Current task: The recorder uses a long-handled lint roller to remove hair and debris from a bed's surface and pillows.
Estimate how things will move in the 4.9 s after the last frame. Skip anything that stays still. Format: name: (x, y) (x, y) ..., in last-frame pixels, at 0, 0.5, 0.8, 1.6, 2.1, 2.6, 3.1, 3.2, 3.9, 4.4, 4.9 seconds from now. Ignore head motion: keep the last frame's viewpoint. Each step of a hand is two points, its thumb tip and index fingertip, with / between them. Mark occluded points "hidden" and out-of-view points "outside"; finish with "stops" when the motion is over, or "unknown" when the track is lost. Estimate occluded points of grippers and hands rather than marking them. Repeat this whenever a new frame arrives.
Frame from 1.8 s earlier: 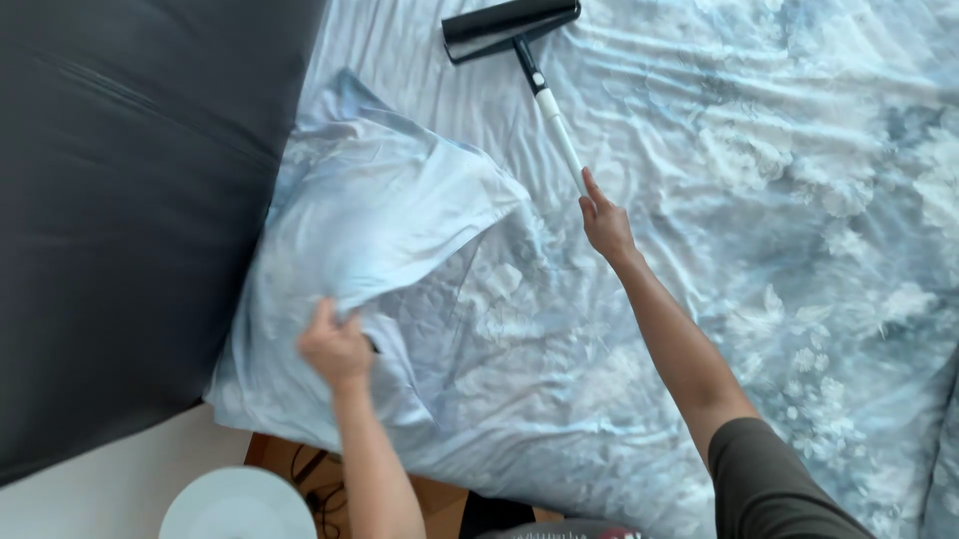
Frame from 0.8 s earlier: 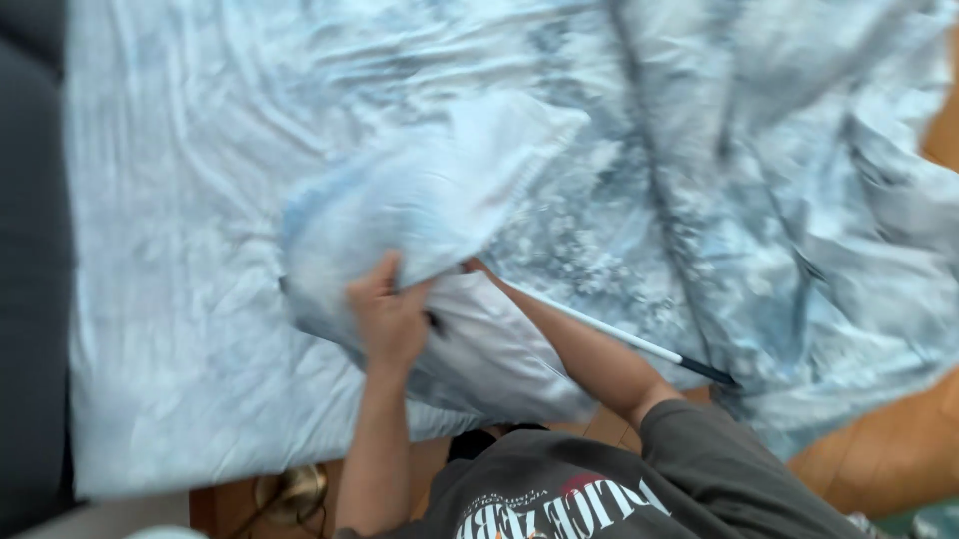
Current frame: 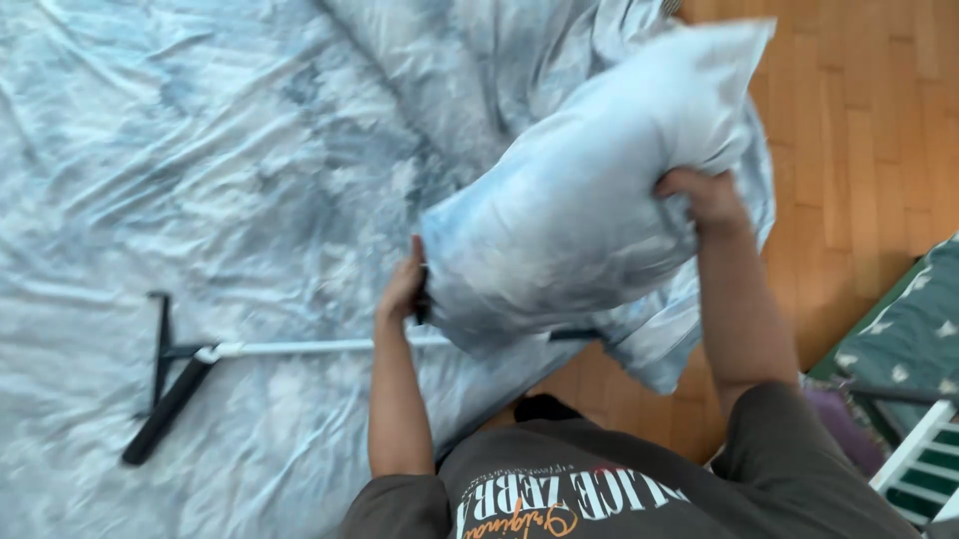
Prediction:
light blue floral pillow: (587, 202) (637, 153) stops
black sticky lint roll: (166, 410) (166, 410) (166, 410) (166, 410) (149, 434) outside (103, 527) outside outside outside (160, 452)
crumpled black lint sheet scrap: (421, 304) (528, 230) (493, 265) (282, 448) (224, 534) outside outside outside outside outside outside
left hand: (423, 241)/(428, 263) (526, 180)/(532, 190) (481, 227)/(486, 232) (254, 436)/(253, 434) (189, 526)/(191, 520) outside outside outside outside outside outside
right hand: (664, 185)/(664, 134) (656, 122)/(673, 92) (536, 210)/(528, 180) (280, 378)/(248, 363) (197, 419)/(183, 401) (53, 381)/(39, 363) (152, 486)/(131, 495) (22, 389)/(14, 379) (33, 429)/(25, 430) (70, 527)/(33, 531) (181, 458)/(182, 446)

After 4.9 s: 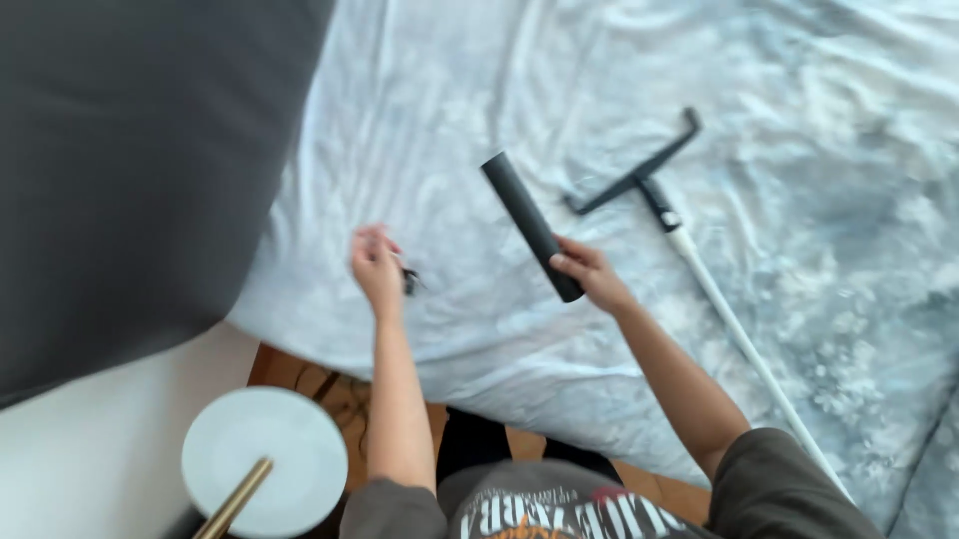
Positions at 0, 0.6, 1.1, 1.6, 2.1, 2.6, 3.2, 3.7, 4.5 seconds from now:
long white lint roller handle with dark fork: (716, 299) (699, 291) (660, 329) (623, 383) (572, 422) (529, 438) (475, 395) (446, 363) (502, 303)
black sticky lint roll: (532, 228) (804, 251) (859, 248) (849, 217) (624, 311) (497, 463) (477, 260) (458, 65) outside
crumpled black lint sheet scrap: (409, 279) (690, 299) (652, 343) (623, 404) (573, 440) (531, 457) (476, 415) (454, 383) (504, 317)
left hand: (387, 230)/(391, 231) (708, 257)/(672, 260) (645, 297)/(639, 301) (610, 352)/(608, 359) (554, 386)/(558, 395) (509, 400)/(513, 409) (456, 361)/(460, 373) (432, 331)/(437, 341) (494, 267)/(494, 276)
right hand: (554, 261)/(547, 242) (816, 295)/(832, 267) (914, 239)/(957, 225) (846, 268)/(866, 255) (677, 342)/(676, 328) (546, 431)/(534, 420) (449, 347)/(437, 326) (471, 116)/(482, 92) (528, 33)/outside

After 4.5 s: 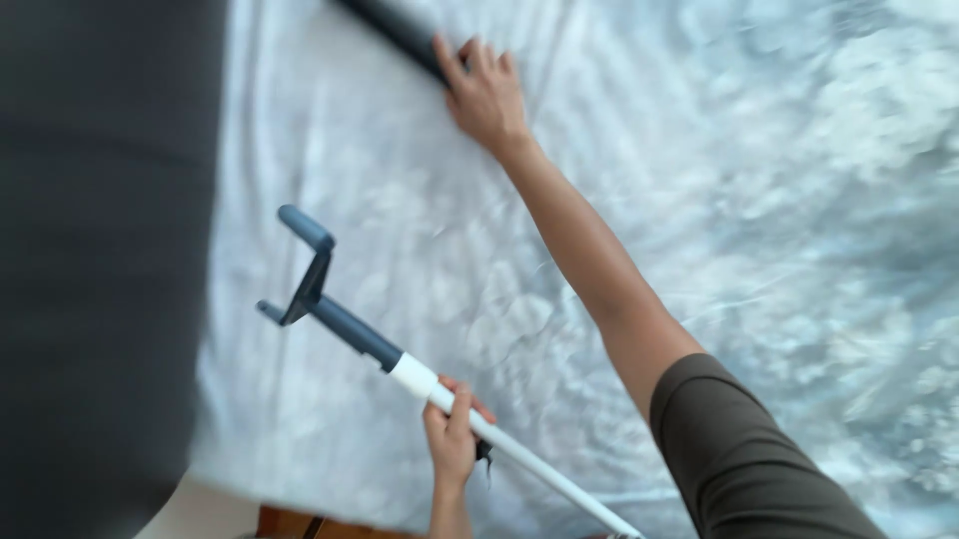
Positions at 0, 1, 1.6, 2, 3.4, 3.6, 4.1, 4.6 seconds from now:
long white lint roller handle with dark fork: (479, 425) (648, 399) (775, 487) (818, 525) (716, 527) (684, 529) (629, 533) (548, 502)
black sticky lint roll: (397, 30) (800, 151) outside (921, 385) (797, 465) (711, 492) (661, 354) (558, 212)
crumpled black lint sheet scrap: (482, 449) (642, 419) (764, 501) outside outside outside outside (554, 531)
left hand: (463, 384)/(465, 393) (649, 347)/(644, 356) (795, 438)/(783, 444) (845, 490)/(829, 493) (728, 477)/(719, 483) (688, 478)/(682, 485) (614, 487)/(615, 498) (533, 460)/(535, 469)
right hand: (453, 88)/(442, 35) (801, 242)/(831, 225) outside (901, 461)/(945, 454) (815, 520)/(827, 509) outside/(764, 531) (684, 421)/(686, 392) (610, 276)/(608, 257)

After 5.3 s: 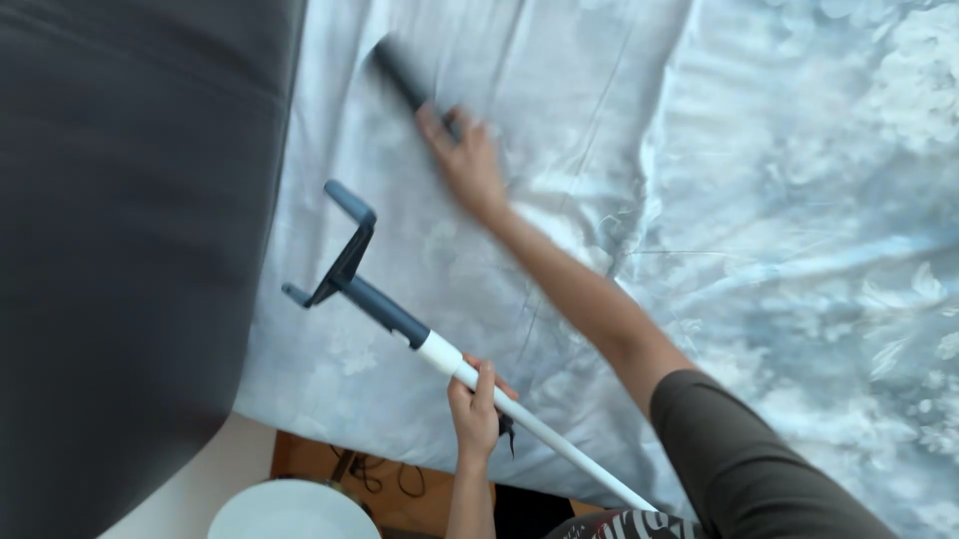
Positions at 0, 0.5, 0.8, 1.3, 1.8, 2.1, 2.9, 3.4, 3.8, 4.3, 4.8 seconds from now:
long white lint roller handle with dark fork: (502, 401) (470, 401) (481, 428) (507, 449) (604, 506) (670, 520) (784, 519) (950, 536) outside outside outside
black sticky lint roll: (412, 85) (356, 179) (324, 232) (589, 119) (663, 235) (701, 290) (810, 446) outside outside outside outside
crumpled black lint sheet scrap: (505, 427) (480, 428) (487, 453) (513, 472) (609, 533) outside outside outside outside outside hidden
left hand: (485, 364)/(489, 377) (462, 367)/(463, 375) (466, 392)/(468, 398) (489, 412)/(490, 421) (584, 459)/(585, 470) (654, 478)/(651, 487) (797, 480)/(786, 482) outside outside outside outside

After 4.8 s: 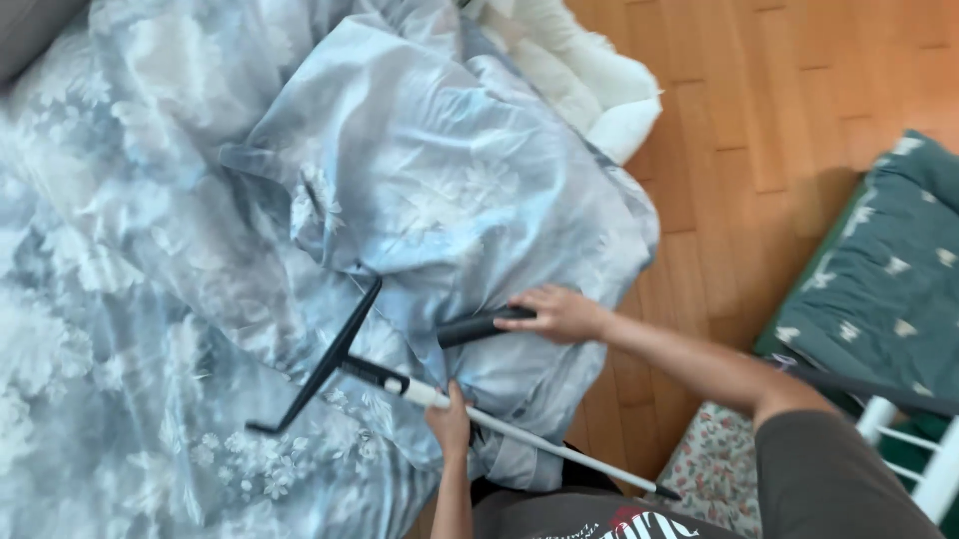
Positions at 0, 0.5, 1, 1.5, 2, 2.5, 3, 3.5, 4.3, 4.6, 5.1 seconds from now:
light blue floral pillow: (435, 202) (435, 202) (457, 212) (450, 211) (463, 218) (468, 224) (443, 212) (452, 175) stops
long white lint roller handle with dark fork: (477, 415) (450, 379) (451, 375) (448, 374) (459, 375) (470, 390) (457, 383) (540, 395) (897, 386) (955, 305) outside
black sticky lint roll: (489, 325) (414, 240) (351, 89) (428, 38) (427, 61) (657, 104) (649, 184) (747, 210) outside outside outside
crumpled black lint sheet scrap: hidden hidden hidden hidden hidden (475, 409) (459, 403) (577, 404) (844, 407) (902, 323) outside
left hand: (452, 382)/(450, 388) (438, 346)/(427, 348) (450, 353)/(454, 369) (446, 348)/(439, 347) (451, 352)/(451, 373) (457, 356)/(458, 370) (449, 356)/(449, 363) (557, 370)/(540, 340) (916, 396)/(937, 377) outside outside
right hand: (527, 311)/(496, 311) (456, 232)/(425, 226) (410, 116)/(399, 102) (447, 75)/(427, 34) (465, 117)/(451, 87) (636, 144)/(652, 112) (655, 217)/(656, 180) (759, 239)/(751, 205) outside outside outside

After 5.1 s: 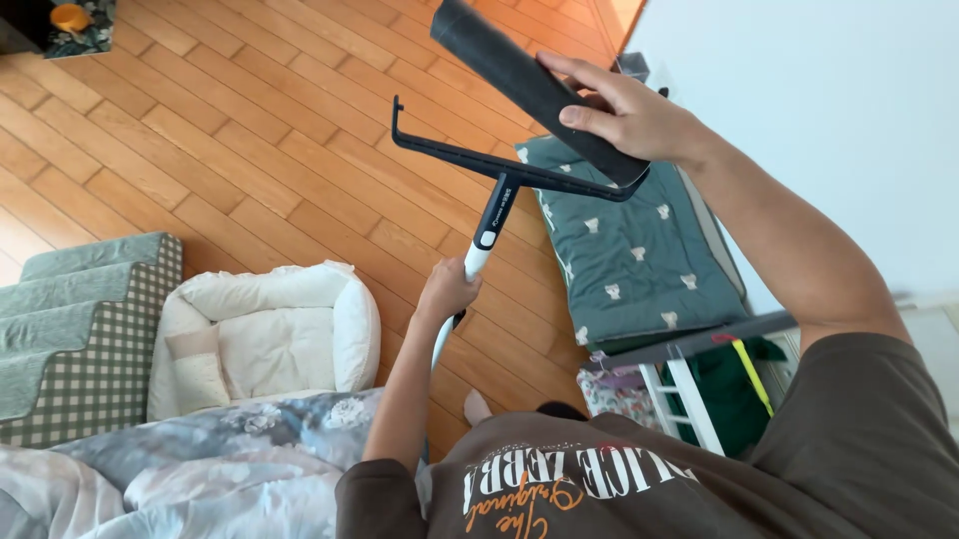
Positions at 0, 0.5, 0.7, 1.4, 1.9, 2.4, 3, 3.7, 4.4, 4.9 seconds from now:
long white lint roller handle with dark fork: (466, 280) (441, 175) (447, 161) (451, 133) (467, 125) (472, 114) (473, 106) (476, 105) (478, 108) (483, 108)
black sticky lint roll: (539, 93) (481, 15) (478, 22) (445, 69) (473, 65) (482, 41) (485, 31) (488, 26) (492, 30) (500, 35)
crumpled black lint sheet scrap: (458, 316) (438, 207) (447, 191) (381, 174) (417, 126) (442, 118) (446, 104) (454, 118) stops
left hand: (475, 275)/(473, 272) (450, 170)/(453, 160) (454, 157)/(452, 149) (388, 126)/(383, 118) (399, 74)/(399, 67) (416, 72)/(408, 67) (423, 67)/(420, 69) (441, 77)/(431, 64) (440, 79)/(433, 67) (441, 80)/(434, 71)
right hand: (562, 118)/(543, 56) (508, 33)/outside (501, 32)/(478, 5) (477, 83)/(436, 57) (505, 84)/(464, 41) (432, 80)/(400, 60) (454, 83)/(411, 51) (461, 79)/(430, 60) stops

